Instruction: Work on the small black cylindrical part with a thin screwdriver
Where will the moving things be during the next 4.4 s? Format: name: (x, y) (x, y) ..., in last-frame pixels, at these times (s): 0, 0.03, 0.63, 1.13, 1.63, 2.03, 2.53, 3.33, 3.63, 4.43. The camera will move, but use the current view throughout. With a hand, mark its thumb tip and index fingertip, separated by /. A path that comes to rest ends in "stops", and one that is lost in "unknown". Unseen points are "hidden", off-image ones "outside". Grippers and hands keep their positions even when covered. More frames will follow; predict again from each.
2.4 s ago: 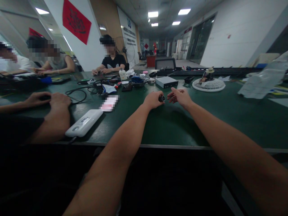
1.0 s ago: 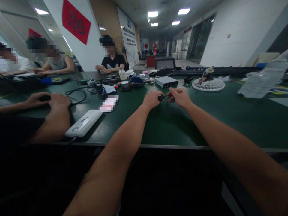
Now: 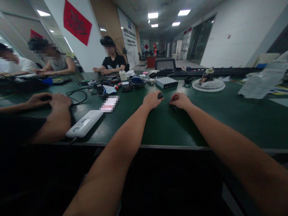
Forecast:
left hand: (163, 99)/(161, 95) (163, 99)/(161, 95) (163, 102)/(162, 97) (166, 105)/(165, 99) (166, 103)/(166, 98) (163, 101)/(160, 96) stops
right hand: (170, 103)/(171, 100) (171, 103)/(172, 99) (169, 101)/(171, 95) (167, 100)/(170, 94) (166, 100)/(170, 97) (174, 83)/(168, 93) (172, 84)/(169, 95) (173, 83)/(168, 93) (173, 84)/(169, 94) (171, 85)/(170, 94)

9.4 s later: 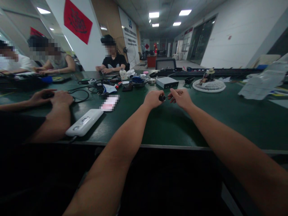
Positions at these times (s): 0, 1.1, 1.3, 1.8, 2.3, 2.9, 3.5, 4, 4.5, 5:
small round metal-rimmed cap: hidden (168, 106) (168, 104) (167, 98) (167, 99) (163, 95) (164, 96) stops
right hand: (169, 88)/(169, 97) (168, 107)/(171, 101) (171, 104)/(171, 99) (168, 99)/(173, 93) (167, 101)/(171, 96) (173, 84)/(168, 92) (173, 84)/(169, 94) (172, 85)/(169, 95) (171, 86)/(169, 96) (170, 87)/(168, 95)

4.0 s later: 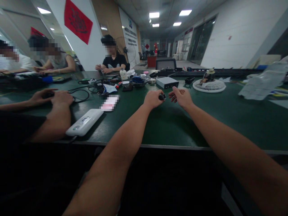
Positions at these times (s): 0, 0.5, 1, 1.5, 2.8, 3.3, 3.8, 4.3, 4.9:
small round metal-rimmed cap: (164, 96) (164, 97) (164, 97) (165, 98) (164, 98) (171, 102) (169, 102) (168, 98) (167, 98)
right hand: (172, 85)/(169, 95) (171, 86)/(169, 96) (170, 87)/(168, 95) (170, 88)/(169, 97) (168, 88)/(168, 97) (176, 84)/(173, 91) (171, 104)/(169, 102) (169, 99)/(170, 95) (168, 99)/(171, 95)

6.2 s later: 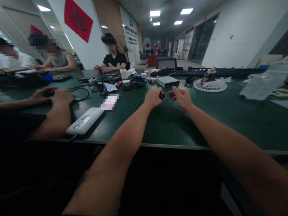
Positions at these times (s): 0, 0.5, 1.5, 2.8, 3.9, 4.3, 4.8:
small round metal-rimmed cap: (163, 95) (164, 96) (164, 97) (164, 97) (171, 106) (171, 106) (171, 99)
right hand: (172, 85)/(168, 94) (171, 86)/(168, 95) (170, 89)/(169, 96) (169, 89)/(168, 97) (169, 88)/(168, 96) (167, 99)/(172, 99) (172, 100)/(172, 95)

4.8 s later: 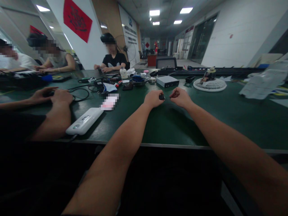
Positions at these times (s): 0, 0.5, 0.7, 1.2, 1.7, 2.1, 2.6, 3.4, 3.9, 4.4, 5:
small round metal-rimmed cap: (171, 98) (168, 96) (168, 97) (167, 99) (167, 98) (167, 99) (163, 97) stops
right hand: (172, 100)/(172, 95) (169, 98)/(172, 94) (169, 98)/(172, 94) (167, 100)/(172, 97) (169, 98)/(171, 97) (168, 99)/(171, 96) (176, 81)/(169, 90) (173, 82)/(168, 93) stops

